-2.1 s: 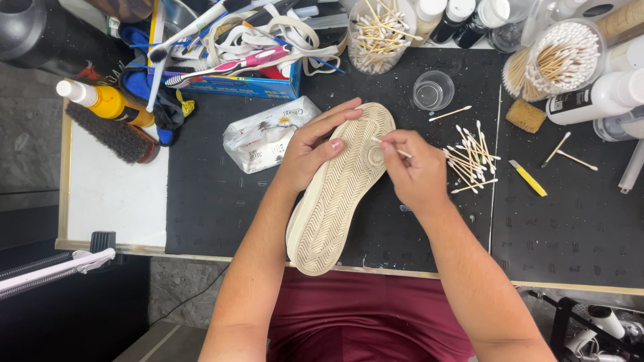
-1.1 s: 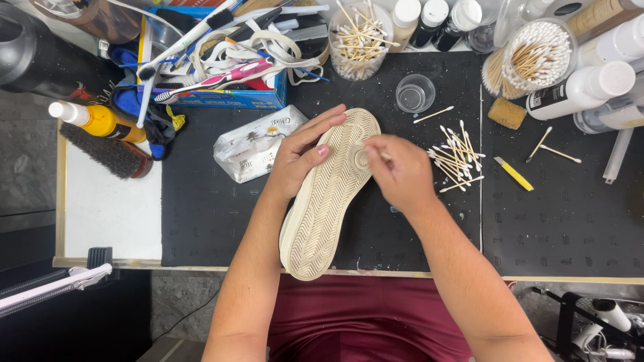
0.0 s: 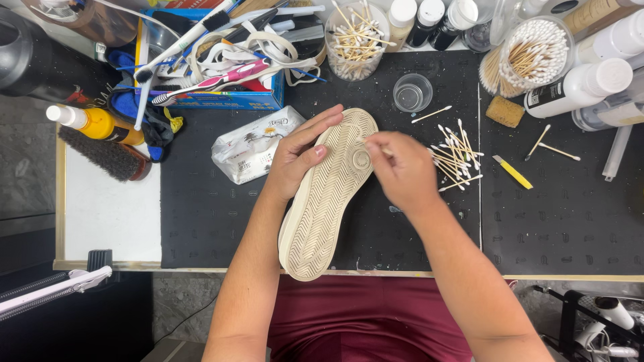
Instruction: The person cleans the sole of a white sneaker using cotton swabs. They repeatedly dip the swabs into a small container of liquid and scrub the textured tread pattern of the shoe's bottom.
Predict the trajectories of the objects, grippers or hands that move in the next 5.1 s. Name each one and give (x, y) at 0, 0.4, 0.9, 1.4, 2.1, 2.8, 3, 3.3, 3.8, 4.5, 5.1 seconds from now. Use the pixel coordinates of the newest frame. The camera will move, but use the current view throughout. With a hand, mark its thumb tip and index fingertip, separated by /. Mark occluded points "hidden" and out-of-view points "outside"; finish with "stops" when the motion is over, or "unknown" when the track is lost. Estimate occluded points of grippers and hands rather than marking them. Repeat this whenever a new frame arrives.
wooden cotton swab: (377, 147) (419, 96) (390, 137) (380, 144) (375, 146) (370, 148) (364, 153) (371, 149) (369, 153) (370, 150) (374, 149)
right hand: (372, 144)/(372, 139) (414, 94)/(421, 96) (384, 135)/(384, 130) (371, 144)/(373, 138) (367, 148)/(366, 142) (364, 150)/(363, 144) (363, 153)/(361, 145) (364, 152)/(363, 144) (366, 152)/(366, 144) stops

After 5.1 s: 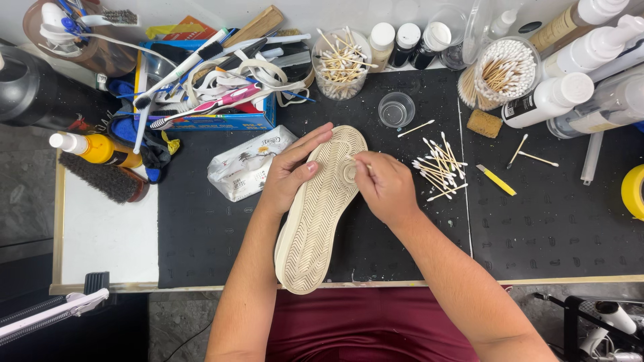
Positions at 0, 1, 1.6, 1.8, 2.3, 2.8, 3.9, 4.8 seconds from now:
white sneaker with cream tread sole: (320, 208) (319, 207) (325, 204) (323, 203) (322, 205) (322, 202) (314, 192) (317, 191)
wooden cotton swab: (361, 164) (369, 156) (394, 136) (411, 112) (394, 102) (391, 104) (383, 146) (369, 159)
left hand: (324, 163)/(335, 128) (324, 161)/(334, 124) (333, 156)/(335, 125) (329, 156)/(331, 125) (326, 166)/(325, 139) (343, 233)/(314, 154) (335, 209)/(304, 145) (339, 203)/(305, 146)
right hand: (357, 165)/(355, 157) (365, 157)/(362, 155) (390, 137)/(388, 132) (408, 114)/(409, 114) (397, 106)/(399, 102) (398, 108)/(396, 104) (376, 144)/(373, 142) (363, 157)/(362, 151)

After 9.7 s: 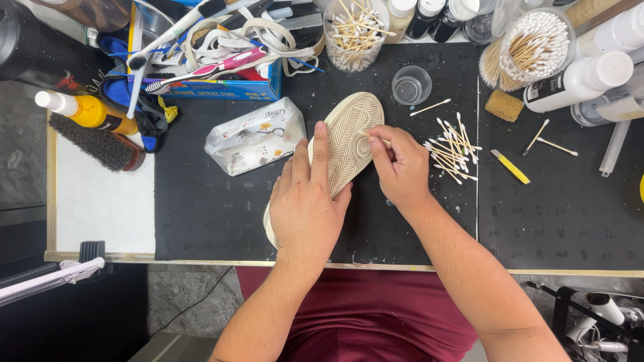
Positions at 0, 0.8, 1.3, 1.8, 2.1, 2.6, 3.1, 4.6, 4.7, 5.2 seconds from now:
white sneaker with cream tread sole: (323, 172) (321, 170) (319, 163) (315, 152) stops
wooden cotton swab: (375, 139) (422, 97) (413, 81) (384, 131) (377, 141) (377, 139) (369, 144) (373, 139) (366, 145) (364, 146)
left hand: (344, 185)/(316, 123) (342, 186)/(314, 118) (339, 188)/(325, 111) (332, 177)/(317, 99) (332, 180)/(324, 105) stops
right hand: (372, 139)/(370, 133) (416, 94)/(423, 91) (412, 85)/(419, 80) (391, 133)/(402, 127) (380, 143)/(377, 134) (369, 137)/(369, 131) (361, 138)/(363, 132) (362, 137)/(364, 131) (360, 139)/(362, 134) (357, 141)/(358, 136)

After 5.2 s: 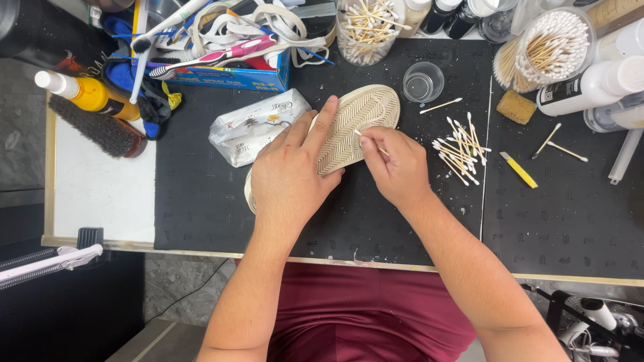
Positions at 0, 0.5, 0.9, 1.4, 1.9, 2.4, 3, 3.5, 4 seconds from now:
wooden cotton swab: (372, 143) (417, 103) (433, 79) (391, 128) (389, 124) (387, 121) (386, 119) (376, 124) (373, 125)
right hand: (365, 137)/(367, 132) (409, 105)/(412, 105) (423, 78)/(432, 82) (385, 126)/(385, 120) (384, 127)/(383, 121) (382, 124)/(383, 120) (378, 124)/(380, 119) (375, 128)/(375, 121) (372, 127)/(374, 121)

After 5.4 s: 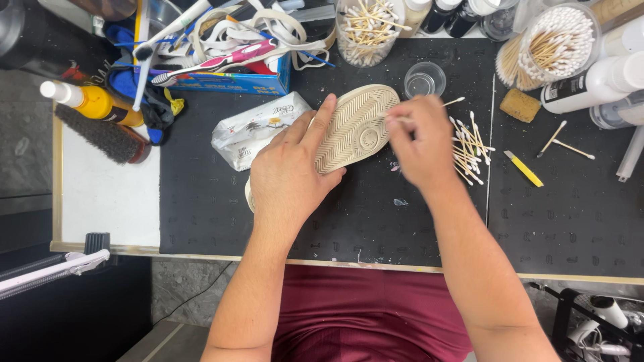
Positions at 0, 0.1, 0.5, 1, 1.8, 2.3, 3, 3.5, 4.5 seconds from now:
wooden cotton swab: (399, 120) (428, 97) (420, 79) (391, 118) (373, 122) (373, 122) (378, 117) (376, 118) (396, 115)
right hand: (392, 117)/(394, 114) (424, 100)/(422, 100) (426, 79)/(427, 80) (386, 119)/(386, 113) (373, 124)/(372, 119) (373, 124)/(372, 120) (371, 122)/(371, 118) (372, 121)/(372, 117) (387, 114)/(387, 109)

